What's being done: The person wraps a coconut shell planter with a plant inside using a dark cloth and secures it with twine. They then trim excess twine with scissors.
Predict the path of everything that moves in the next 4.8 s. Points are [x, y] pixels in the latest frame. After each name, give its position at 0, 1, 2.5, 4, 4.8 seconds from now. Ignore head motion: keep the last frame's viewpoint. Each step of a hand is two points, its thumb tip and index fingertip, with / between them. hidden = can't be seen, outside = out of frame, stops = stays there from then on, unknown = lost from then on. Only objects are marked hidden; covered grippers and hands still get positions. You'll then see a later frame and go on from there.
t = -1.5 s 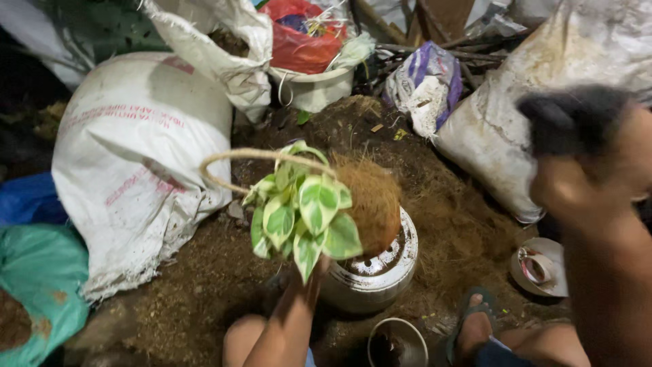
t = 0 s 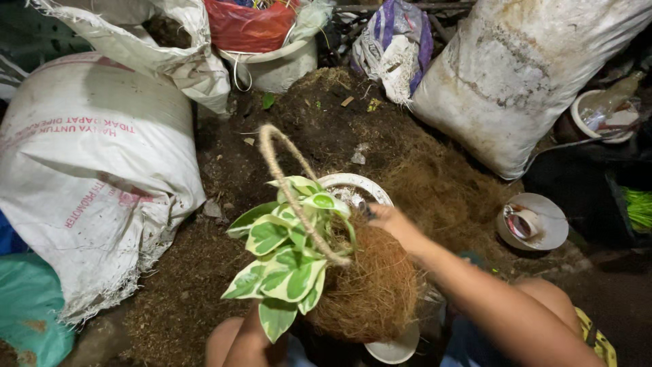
coconut fiber planter with variegated plant and rope handle: [341, 270] [335, 262] [336, 278] [325, 259] [322, 256]
dark cloth: [365, 210] hidden hidden [407, 203] [424, 227]
left hand: [297, 245]/[302, 222] [295, 235]/[298, 210] [297, 243]/[297, 213] [289, 217]/[279, 188] [307, 240]/[323, 219]
right hand: [366, 227]/[360, 228] [353, 314]/[339, 288] [362, 231]/[355, 215] [402, 210]/[394, 205] [421, 238]/[411, 228]

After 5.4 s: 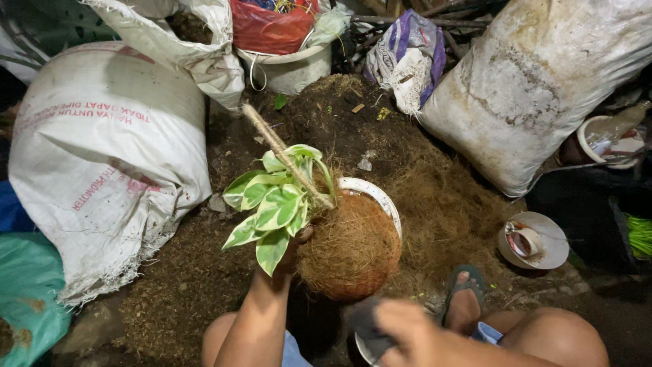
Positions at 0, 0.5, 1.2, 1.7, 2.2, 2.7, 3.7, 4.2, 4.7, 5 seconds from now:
coconut fiber planter with variegated plant and rope handle: [326, 234] [350, 248] [343, 259] [330, 233] [351, 253] [334, 234] [336, 237] [335, 234] [340, 235] [336, 219]
dark cloth: [367, 324] [431, 216] [410, 266] [394, 304] [406, 197] hidden hidden [392, 257] [369, 285] [356, 299]
left hand: [296, 219]/[294, 207] [325, 217]/[325, 200] [312, 237]/[320, 230] [298, 200]/[301, 187] [322, 214]/[327, 198] [311, 213]/[317, 198] [308, 217]/[318, 202] [314, 214]/[327, 198] [309, 217]/[323, 201] [309, 209]/[322, 192]
right hand: [379, 343]/[367, 330] [426, 223]/[419, 216] [382, 223]/[370, 233] [396, 313]/[387, 302] [398, 202]/[392, 198] [351, 291]/[341, 274] [358, 244]/[347, 240] [395, 267]/[381, 253] [351, 257]/[345, 241] [364, 315]/[352, 302]

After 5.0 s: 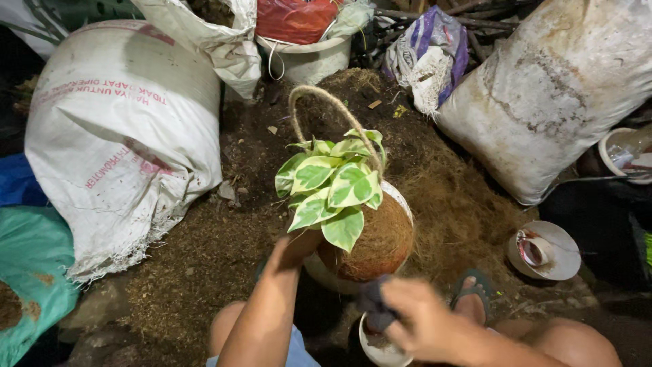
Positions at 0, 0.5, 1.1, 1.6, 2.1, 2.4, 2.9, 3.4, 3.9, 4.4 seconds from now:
coconut fiber planter with variegated plant and rope handle: [354, 219] [367, 238] [365, 237] [383, 244] [399, 253] [395, 258] [389, 254] [398, 263] [364, 221] [385, 248]
dark cloth: [375, 302] [393, 268] [415, 228] hidden hidden hidden [416, 212] [407, 244] [394, 291] [396, 276]
left hand: [329, 208]/[341, 191] [336, 221]/[351, 205] [340, 206]/[355, 189] [366, 232]/[368, 240] [386, 291]/[397, 250] [381, 273]/[388, 237] [376, 250]/[368, 231] [379, 252]/[373, 226] [353, 225]/[349, 201] [373, 245]/[371, 218]
right hand: [383, 318]/[371, 305] [378, 224]/[375, 216] [423, 240]/[411, 225] [392, 223]/[376, 224] [395, 218]/[379, 222] [404, 217]/[391, 220] [416, 214]/[407, 207] [402, 214]/[396, 210] [409, 308]/[409, 295] [381, 225]/[377, 222]

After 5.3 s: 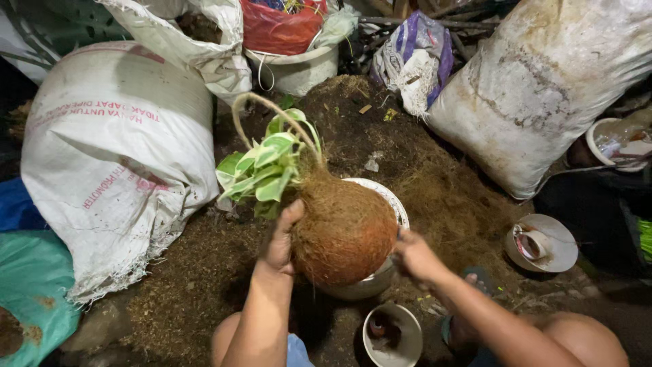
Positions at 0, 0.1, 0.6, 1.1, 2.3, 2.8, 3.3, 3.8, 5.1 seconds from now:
coconut fiber planter with variegated plant and rope handle: [328, 216] [331, 212] [314, 189] [345, 218] [348, 207] [366, 236] [399, 265] [362, 211] [369, 220]
dark cloth: [395, 255] [393, 266] [374, 347] [415, 170] [383, 303] hidden hidden hidden [428, 152]
left hand: [304, 203]/[318, 196] [295, 201]/[322, 186] [301, 190]/[288, 172] [336, 225]/[331, 177] [341, 205]/[330, 175] [360, 229]/[354, 195] [377, 260]/[387, 234] [341, 223]/[340, 206] [349, 232]/[340, 208]
right hand: [392, 246]/[385, 237] [387, 251]/[381, 240] [385, 358]/[370, 344] [420, 188]/[400, 177] [393, 322]/[386, 310] [399, 182]/[389, 171] [403, 197]/[395, 185] [395, 260]/[387, 245] [418, 162]/[412, 152]

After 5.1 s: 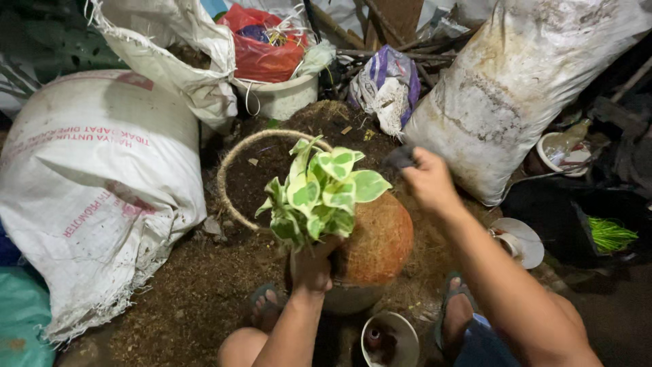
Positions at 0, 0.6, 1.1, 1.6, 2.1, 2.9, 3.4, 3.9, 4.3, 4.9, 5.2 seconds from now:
coconut fiber planter with variegated plant and rope handle: [354, 222] [354, 213] [348, 220] [354, 235] [366, 246] [351, 235] [346, 248] [351, 256] [345, 234] [355, 225] [347, 216]
dark cloth: [399, 158] [383, 237] [371, 301] [391, 206] [393, 217] [397, 236] [393, 213] [389, 192] [383, 185] [377, 178] [349, 299]
left hand: [338, 235]/[327, 214] [336, 238]/[339, 212] [343, 224]/[345, 201] [353, 238]/[347, 210] [356, 256]/[351, 221] [334, 247]/[332, 208] [319, 255]/[318, 218] [321, 242]/[318, 218] [322, 247]/[326, 208] [345, 241]/[341, 220] [347, 228]/[340, 214]
right hand: [392, 167]/[385, 159] [371, 255]/[364, 241] [368, 312]/[366, 313] [403, 221]/[381, 204] [379, 197]/[370, 190] [409, 253]/[393, 242] [357, 273]/[345, 256] [389, 210]/[377, 196] [355, 330]/[342, 312] [377, 187]/[368, 182] [349, 305]/[342, 290]

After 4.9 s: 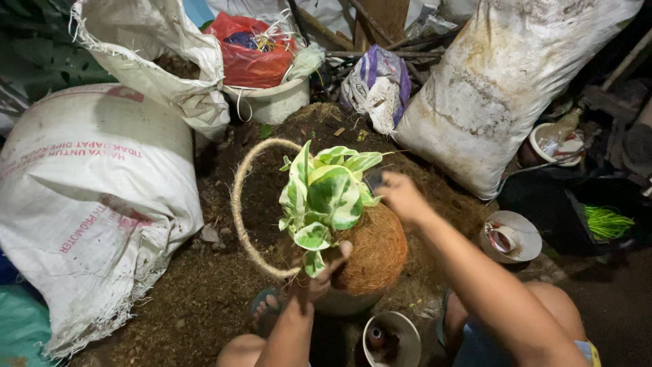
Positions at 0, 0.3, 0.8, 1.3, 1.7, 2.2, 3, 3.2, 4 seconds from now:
coconut fiber planter with variegated plant and rope handle: [351, 229] [343, 221] [354, 226] [341, 216] [349, 225] [351, 225] [353, 224] [345, 230] [341, 229]
dark cloth: [374, 180] [349, 303] [372, 174] [354, 265] [373, 169] [371, 213] [369, 284] [369, 302] [392, 277]
left hand: [342, 245]/[338, 225] [344, 233]/[336, 219] [355, 240]/[345, 217] [345, 227]/[334, 219] [345, 231]/[333, 212] [342, 240]/[327, 218] [347, 250]/[327, 218] [342, 255]/[328, 220] [335, 255]/[331, 226]
right hand: [373, 189]/[365, 185] [349, 309]/[342, 295] [370, 184]/[362, 179] [368, 281]/[367, 271] [370, 179]/[360, 174] [352, 263]/[344, 258] [350, 291]/[341, 281] [384, 320]/[382, 311] [397, 290]/[390, 284]

